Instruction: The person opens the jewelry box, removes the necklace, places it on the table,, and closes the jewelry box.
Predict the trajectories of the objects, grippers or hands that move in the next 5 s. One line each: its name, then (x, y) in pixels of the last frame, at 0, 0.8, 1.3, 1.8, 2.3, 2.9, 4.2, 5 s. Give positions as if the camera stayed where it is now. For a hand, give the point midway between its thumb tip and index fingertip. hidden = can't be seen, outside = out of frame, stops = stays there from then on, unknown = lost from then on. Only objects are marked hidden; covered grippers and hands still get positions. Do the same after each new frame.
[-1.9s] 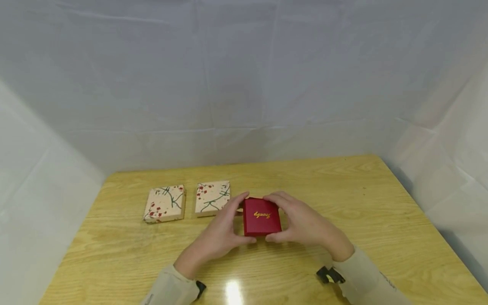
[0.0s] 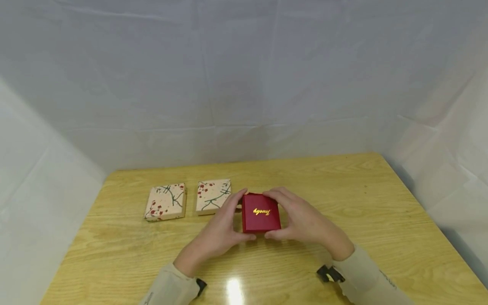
red jewelry box lid with gold lettering: (261, 213) (279, 203) (302, 198) (322, 204) (340, 214) (349, 218) stops
red jewelry box base: hidden (255, 216) (256, 215) (257, 219) (259, 230) (257, 233) stops
black foam insert: hidden (253, 213) (256, 213) (256, 216) (258, 228) (257, 231) stops
silver pendant necklace: hidden (252, 213) (254, 214) (255, 217) (256, 228) (255, 231) stops
left hand: (245, 209) (243, 211) (242, 212) (244, 216) (246, 226) (245, 229) (242, 232) (240, 232)
right hand: (256, 212) (276, 200) (298, 195) (316, 200) (333, 212) (343, 217) (338, 213) (287, 212)

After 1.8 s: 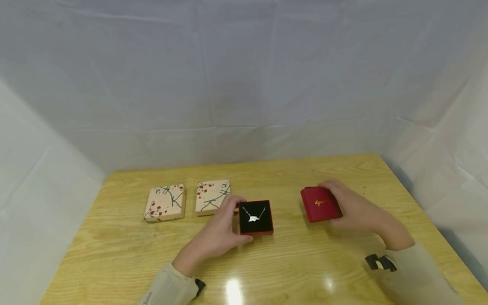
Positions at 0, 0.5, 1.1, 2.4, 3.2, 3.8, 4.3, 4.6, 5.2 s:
red jewelry box lid with gold lettering: (320, 204) (339, 214) (348, 219) stops
red jewelry box base: (256, 219) (258, 231) (256, 234) (254, 238) stops
black foam insert: (255, 217) (257, 229) (256, 231) stops
silver pendant necklace: (254, 218) (255, 228) (254, 231) stops
left hand: (243, 216) (245, 227) (244, 230) (242, 232) stops
right hand: (315, 201) (331, 212) (342, 217) (337, 214) (286, 212) (258, 223) stops

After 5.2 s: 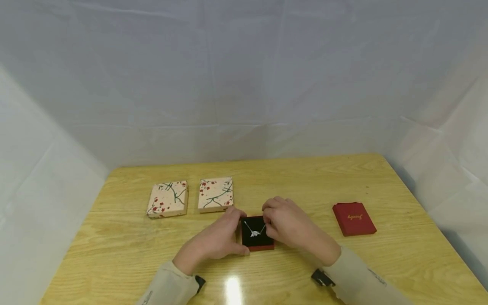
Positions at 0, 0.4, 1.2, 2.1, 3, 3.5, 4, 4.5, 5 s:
black foam insert: (257, 231) (257, 231) (257, 229) (257, 217) (254, 214) (255, 215) (256, 217) (258, 222) (259, 226)
silver pendant necklace: (255, 233) (256, 233) (255, 229) (256, 216) (252, 213) (252, 213) (254, 210) (257, 202) (252, 198)
left hand: (241, 231) (241, 231) (242, 231) (241, 213) (240, 210) (242, 213) (242, 213) (244, 216) (246, 218)
right hand: (262, 222) (261, 225) (260, 216) (261, 202) (248, 215) (248, 216) (252, 211) (252, 200) (246, 194)

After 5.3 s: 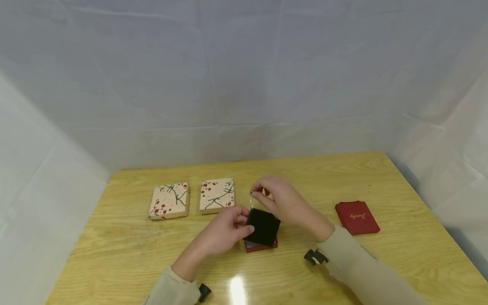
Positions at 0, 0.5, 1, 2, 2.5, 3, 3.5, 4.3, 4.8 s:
black foam insert: (262, 227) (263, 227) (263, 226) (260, 222) (259, 221) (259, 222) (260, 225) (257, 219) (254, 214)
silver pendant necklace: (251, 197) (255, 196) (260, 195) (275, 192) (280, 192) (281, 192) (275, 191) (273, 188) (279, 186)
left hand: (248, 220) (248, 221) (247, 221) (243, 216) (242, 214) (242, 215) (244, 217) (241, 215) (237, 209)
right hand: (246, 193) (249, 191) (255, 190) (270, 185) (277, 183) (278, 183) (270, 184) (268, 180) (273, 173)

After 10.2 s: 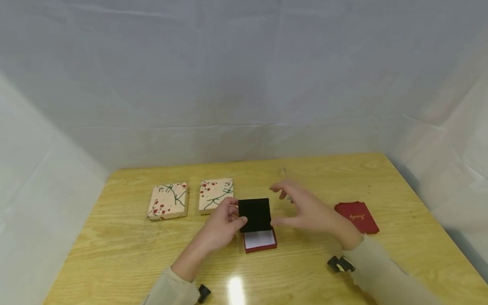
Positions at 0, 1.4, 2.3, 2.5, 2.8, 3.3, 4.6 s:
black foam insert: (255, 215) (268, 225) (266, 231) (263, 231) (260, 231) stops
left hand: (237, 208) (241, 224) (242, 229) stops
right hand: (263, 203) (267, 227) (264, 231) (260, 232) (257, 234) (255, 235) (282, 218)

